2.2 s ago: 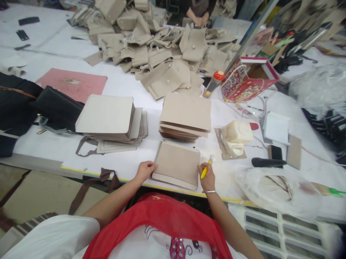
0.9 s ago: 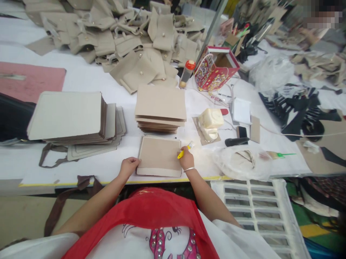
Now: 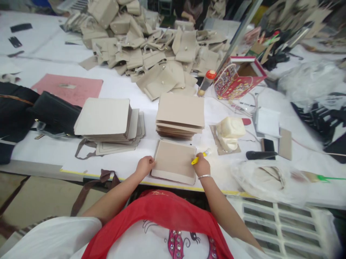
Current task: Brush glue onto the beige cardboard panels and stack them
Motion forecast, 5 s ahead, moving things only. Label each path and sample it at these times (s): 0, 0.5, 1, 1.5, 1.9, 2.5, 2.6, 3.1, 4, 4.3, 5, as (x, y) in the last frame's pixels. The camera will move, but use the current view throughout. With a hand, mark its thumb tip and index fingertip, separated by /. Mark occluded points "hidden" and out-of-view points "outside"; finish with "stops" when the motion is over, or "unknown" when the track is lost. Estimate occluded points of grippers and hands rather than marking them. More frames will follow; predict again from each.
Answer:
yellow-handled glue brush: (198, 158) (202, 153) (189, 148) (223, 165) (222, 161) (205, 168) (204, 169) (196, 150) (193, 149) (210, 154) (217, 162)
translucent white strip: hidden hidden hidden hidden hidden (190, 162) (185, 161) (176, 147) (176, 146) (180, 148) (180, 148)
left hand: (155, 162)/(153, 163) (172, 173)/(176, 164) (172, 174)/(177, 165) (174, 173)/(178, 166) (175, 173)/(179, 165) (183, 155)/(180, 155) (176, 154)/(173, 155) (165, 145)/(162, 150) (165, 144)/(162, 149) (159, 146)/(155, 149) (110, 143)/(113, 132)
right hand: (193, 159)/(197, 157) (200, 148)/(194, 148) (186, 145)/(184, 146) (220, 162)/(220, 160) (221, 161)/(220, 158) (196, 170)/(200, 163) (196, 168)/(199, 163) (191, 150)/(194, 147) (189, 148)/(193, 145) (203, 152)/(208, 148) (206, 158)/(212, 153)

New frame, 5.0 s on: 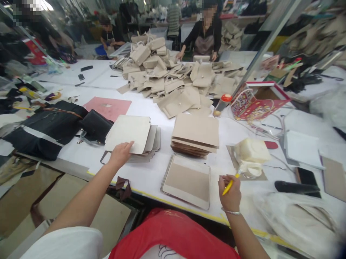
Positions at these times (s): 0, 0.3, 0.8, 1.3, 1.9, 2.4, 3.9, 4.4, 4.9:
yellow-handled glue brush: (230, 184) (225, 187) (237, 190) (251, 176) (234, 152) (235, 154) (260, 142) (279, 145) (250, 125)
light grey rounded panel: (129, 133) (129, 136) (181, 181) (186, 184) stops
beige cardboard panel: (196, 129) (196, 129) (196, 129) (196, 129) (196, 128) (198, 113) (196, 113) (198, 131) (193, 128)
left hand: (129, 152)/(133, 143) (135, 156)/(139, 153) (187, 207)/(191, 205) (189, 154)/(191, 144) (179, 137)/(181, 133) (175, 123)/(178, 119) (172, 103)/(173, 107) (193, 136)/(197, 123) (194, 142)/(197, 140)
right hand: (218, 178)/(225, 174) (212, 184)/(220, 179) (226, 185)/(231, 182) (240, 169)/(245, 164) (226, 148)/(230, 144) (226, 150)/(232, 144) (245, 138)/(253, 135) (284, 139)/(275, 133) (249, 120)/(248, 114)

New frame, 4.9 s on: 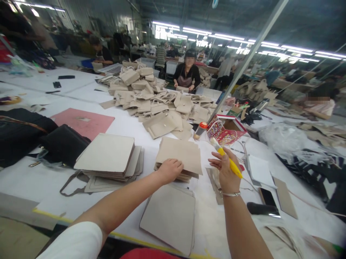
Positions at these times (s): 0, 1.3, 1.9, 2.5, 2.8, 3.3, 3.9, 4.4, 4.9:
yellow-handled glue brush: (227, 159) (215, 147) (180, 138) (208, 153) (218, 186) (191, 144) (209, 134) (223, 191) (213, 235)
beige cardboard panel: (180, 154) (180, 154) (180, 154) (180, 154) (180, 154) (180, 154) (179, 155) (167, 140) (181, 206)
left hand: (179, 170)/(182, 167) (182, 170)/(185, 163) (183, 170)/(184, 163) (184, 171)/(184, 167) (185, 170)/(183, 167) (186, 173)/(186, 170) (186, 170)/(188, 167) (169, 158)/(162, 147) (157, 204)/(157, 203)
right hand: (227, 155)/(224, 148) (211, 142)/(206, 143) (174, 138)/(176, 140) (205, 153)/(204, 151) (213, 184)/(210, 180) (183, 144)/(184, 148) (202, 131)/(201, 132) (216, 184)/(218, 182) (206, 227)/(207, 226)

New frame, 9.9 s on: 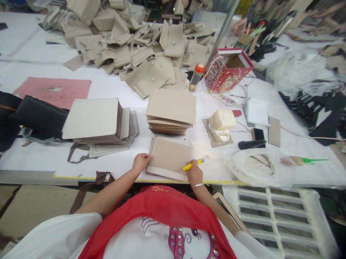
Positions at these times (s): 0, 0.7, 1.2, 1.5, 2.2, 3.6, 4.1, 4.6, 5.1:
yellow-handled glue brush: (192, 165) (192, 165) (194, 164) (192, 164) (192, 163) (169, 143) (211, 150) (205, 164) (207, 166)
left hand: (152, 157)/(151, 160) (153, 156)/(151, 160) (153, 156)/(151, 159) (153, 156)/(150, 160) (155, 156)/(150, 159) (171, 175)/(173, 161) (171, 172)/(174, 161) stops
right hand: (189, 165)/(190, 164) (190, 165)/(190, 164) (190, 164)/(190, 163) (189, 165)/(189, 163) (190, 166)/(190, 163) (167, 138)/(165, 141) (209, 146)/(206, 148) (200, 167)/(201, 163) (204, 168)/(203, 165)

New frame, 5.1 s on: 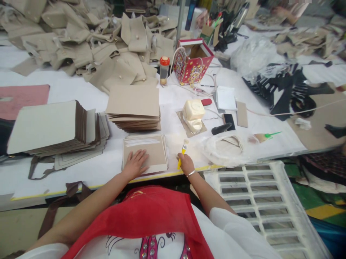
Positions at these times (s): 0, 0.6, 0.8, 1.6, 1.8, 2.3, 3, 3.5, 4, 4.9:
yellow-handled glue brush: (182, 155) (188, 143) (186, 141) (179, 139) (177, 139) (161, 137) (161, 137) (161, 136) (161, 137) (172, 135)
translucent white strip: hidden hidden (174, 143) (177, 142) (152, 146) (141, 145) (138, 140) (139, 139) stops
left hand: (147, 167)/(148, 156) (158, 154)/(155, 141) (172, 143)/(169, 133) (173, 150)/(172, 150) (144, 152)/(143, 151) (132, 147)/(132, 149) (125, 144)/(123, 143) (124, 142)/(120, 140) (126, 142)/(121, 139) (64, 140)/(38, 128)
right hand: (178, 158)/(178, 156) (184, 142)/(185, 140) (181, 140)/(182, 137) unknown

